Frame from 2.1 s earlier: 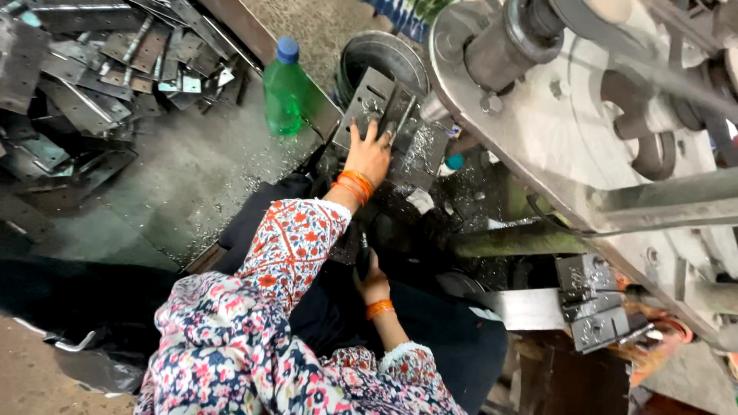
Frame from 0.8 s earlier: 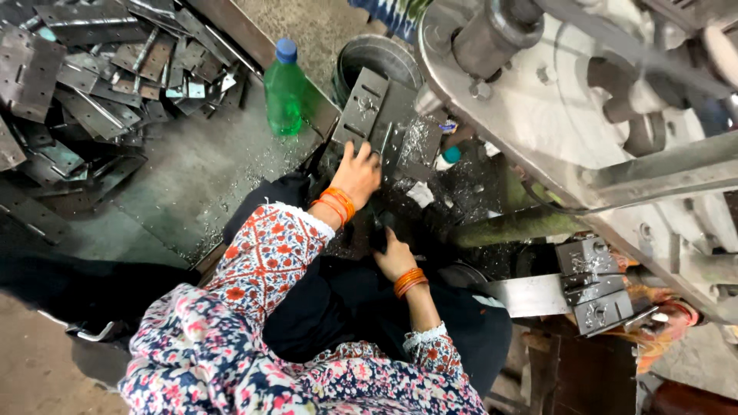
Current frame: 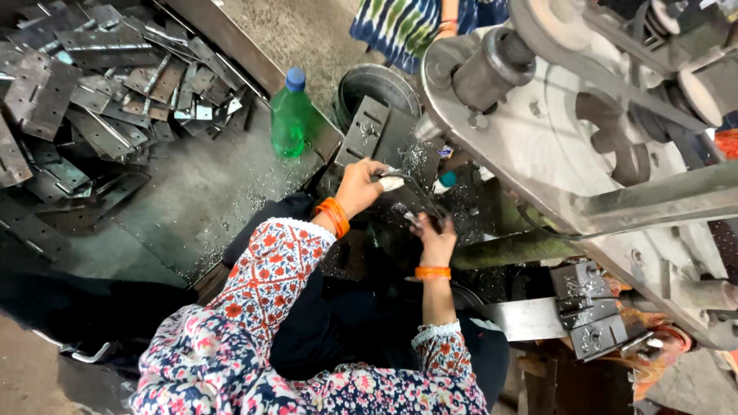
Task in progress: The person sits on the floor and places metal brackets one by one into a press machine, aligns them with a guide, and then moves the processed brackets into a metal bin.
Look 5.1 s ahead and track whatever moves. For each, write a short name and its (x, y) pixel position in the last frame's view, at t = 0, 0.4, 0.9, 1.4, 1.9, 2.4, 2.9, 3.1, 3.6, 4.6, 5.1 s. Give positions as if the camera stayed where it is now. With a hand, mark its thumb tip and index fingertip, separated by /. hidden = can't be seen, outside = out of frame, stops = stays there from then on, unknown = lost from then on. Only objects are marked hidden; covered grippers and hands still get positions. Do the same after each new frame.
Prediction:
steel butt hinge: (415, 198) (392, 183) (391, 158) (393, 161) (392, 143) (394, 143) (399, 133) (398, 129) (401, 131) (403, 124) hidden
black machine lever handle: hidden hidden (386, 234) (364, 274) (362, 270) (373, 263) (372, 267) (377, 261) (374, 265) (369, 271) (378, 251)
left hand: (396, 180)/(391, 169) (379, 168)/(376, 137) (373, 182)/(378, 171) (374, 187)/(375, 179) (378, 170)/(376, 165) (382, 167)/(380, 164) (385, 171)/(383, 159) (385, 164)/(382, 156) (387, 160)/(384, 152) (391, 156)/(390, 144) (193, 146)/(193, 135)
right hand: (422, 215)/(431, 206) (404, 219)/(407, 202) (381, 241)/(393, 216) (354, 284)/(373, 262) (354, 281)/(374, 257) (369, 278)/(384, 251) (361, 276)/(381, 252) (375, 277)/(388, 249) (370, 279)/(384, 251) (359, 280)/(378, 259) (371, 263)/(384, 239)

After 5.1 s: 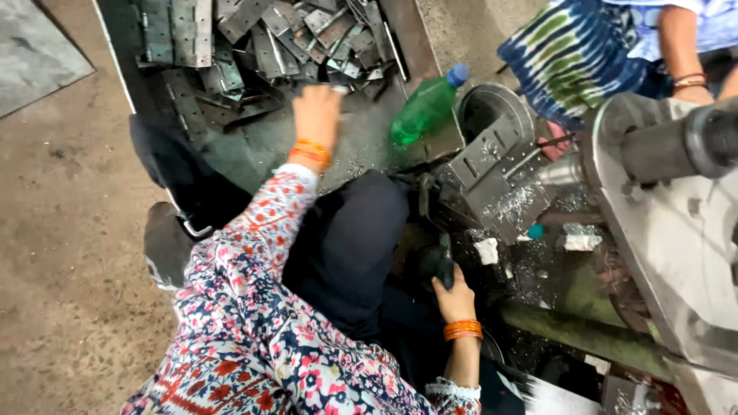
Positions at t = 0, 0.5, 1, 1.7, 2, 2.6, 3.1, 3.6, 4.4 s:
steel butt hinge: hidden hidden hidden (312, 128) (478, 169) (507, 181) (510, 175) (518, 173) (507, 176)
black machine lever handle: (444, 270) (445, 270) (444, 270) (442, 271) (440, 268) (440, 272) (438, 272) (411, 284) (415, 280)
left hand: (334, 103)/(337, 94) (243, 92)/(239, 77) (233, 113)/(231, 88) (300, 114)/(307, 75) (461, 153)/(489, 120) (472, 217)/(474, 200) (463, 211)/(466, 202) (467, 211)/(473, 199) (480, 197)/(481, 188)
right hand: (434, 278)/(454, 261) (435, 282)/(454, 264) (434, 284)/(454, 265) (431, 281)/(454, 265) (430, 279)/(453, 262) (430, 279)/(455, 264) (429, 282)/(453, 263) (398, 288)/(426, 276) (402, 287)/(429, 273)

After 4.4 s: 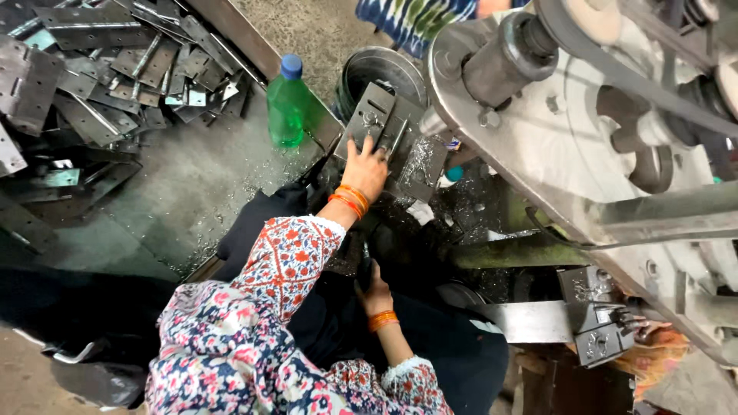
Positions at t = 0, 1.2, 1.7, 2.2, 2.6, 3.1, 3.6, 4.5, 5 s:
steel butt hinge: (398, 138) (401, 132) (401, 128) (401, 125) (381, 179) (384, 190) (420, 201) (391, 166) (390, 160)
black machine lever handle: (364, 271) (364, 281) (366, 275) (374, 265) (378, 263) (381, 260) hidden hidden (370, 271)
left hand: (381, 169)/(380, 160) (385, 164)/(386, 146) (387, 161)/(385, 146) (386, 163)/(384, 151) (371, 212)/(367, 204) (386, 206)/(388, 195) (390, 187)/(392, 174) (381, 194)/(379, 168) (372, 188)/(372, 180)
right hand: (355, 283)/(375, 258) (353, 288)/(370, 265) (357, 290)/(378, 263) (370, 282)/(386, 253) (373, 277)/(388, 249) (374, 273)/(392, 250) (429, 219)/(435, 211) (379, 219)/(387, 198) (362, 286)/(384, 255)

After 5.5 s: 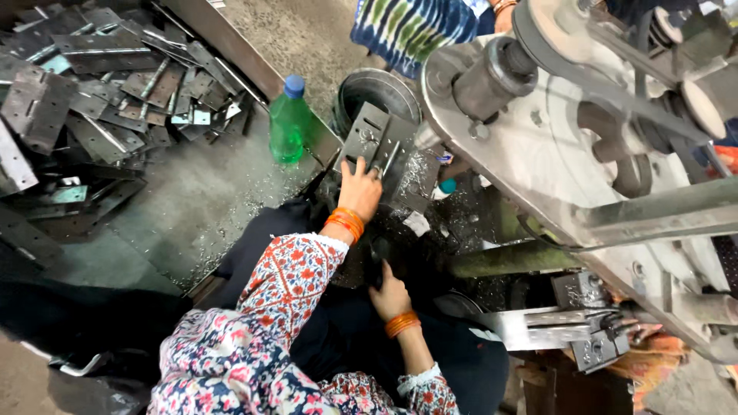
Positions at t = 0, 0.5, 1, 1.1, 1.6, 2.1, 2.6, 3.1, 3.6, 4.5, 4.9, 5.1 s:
steel butt hinge: (390, 160) (396, 151) (403, 141) (396, 131) (398, 123) (395, 138) hidden hidden hidden hidden hidden hidden
black machine lever handle: (375, 271) (371, 276) (362, 279) (360, 270) (354, 275) (374, 265) (394, 264) stops
left hand: (374, 189)/(372, 183) (381, 177)/(380, 171) (385, 169)/(384, 160) (382, 174)/(383, 161) (384, 163)/(380, 150) (383, 178)/(379, 157) (369, 189)/(373, 160) (368, 191)/(367, 168) (369, 189)/(369, 167) (348, 189)/(352, 173) (328, 187)/(339, 166) (305, 199)/(317, 170)
right hand: (370, 288)/(386, 261) (362, 285)/(382, 260) (350, 286)/(368, 265) (352, 279)/(370, 257) (347, 284)/(365, 264) (368, 282)/(387, 253) (374, 378)/(372, 324) (297, 354)/(279, 302) (317, 369)/(295, 343) outside/(327, 410) outside (360, 407)/(348, 396)

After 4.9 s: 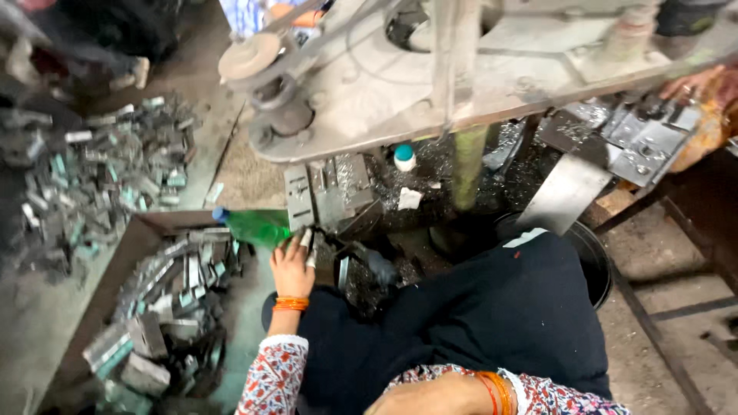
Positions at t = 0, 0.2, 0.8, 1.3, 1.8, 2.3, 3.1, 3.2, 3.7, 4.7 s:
steel butt hinge: (146, 375) (146, 375) (146, 375) (140, 360) (170, 362) (234, 336) (307, 206) (303, 204) (309, 196) (305, 197)
black machine lever handle: (381, 266) (381, 266) (381, 266) (396, 280) (393, 277) (388, 280) (386, 279) (386, 278) (390, 276) (408, 296)
left hand: (310, 256)/(305, 238) (299, 277)/(289, 253) (257, 350)/(241, 343) (188, 365)/(179, 367) (219, 367)/(214, 371) (246, 355)/(238, 352) (354, 242)/(341, 230) (359, 250)/(348, 236) (352, 237)/(353, 230) (350, 227)/(346, 217)
right hand: outside (387, 402)/(367, 399) (380, 302)/(374, 291) (393, 288)/(386, 272) (391, 287)/(385, 275) (389, 291)/(381, 276) (388, 294)/(382, 262) (388, 294)/(384, 259) (392, 289)/(395, 257) (411, 311)/(410, 280)

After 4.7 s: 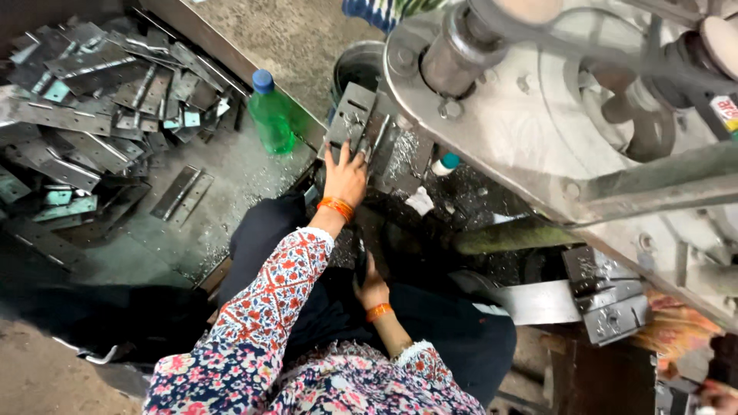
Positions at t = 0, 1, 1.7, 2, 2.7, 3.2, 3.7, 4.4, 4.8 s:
steel butt hinge: (378, 138) (382, 125) (385, 125) (382, 130) (374, 185) (419, 198) (370, 172) (378, 159) (380, 152)
black machine lever handle: (360, 264) (362, 261) (364, 273) (374, 257) (375, 263) hidden hidden (366, 264) (370, 255)
left hand: (362, 174)/(363, 161) (370, 161)/(370, 149) (376, 152)/(374, 138) (372, 167)/(369, 158) (364, 205)/(367, 191) (383, 190)/(382, 176) (361, 204)/(360, 183) (360, 183)/(362, 178) (364, 182)/(365, 169)
right hand: (354, 278)/(371, 251) (355, 272)/(374, 246) (356, 283)/(375, 255) (368, 273)/(384, 244) (368, 272)/(382, 247) (432, 210)/(439, 202) (369, 219)/(371, 194) (359, 279)/(379, 247) (363, 272)/(383, 235)

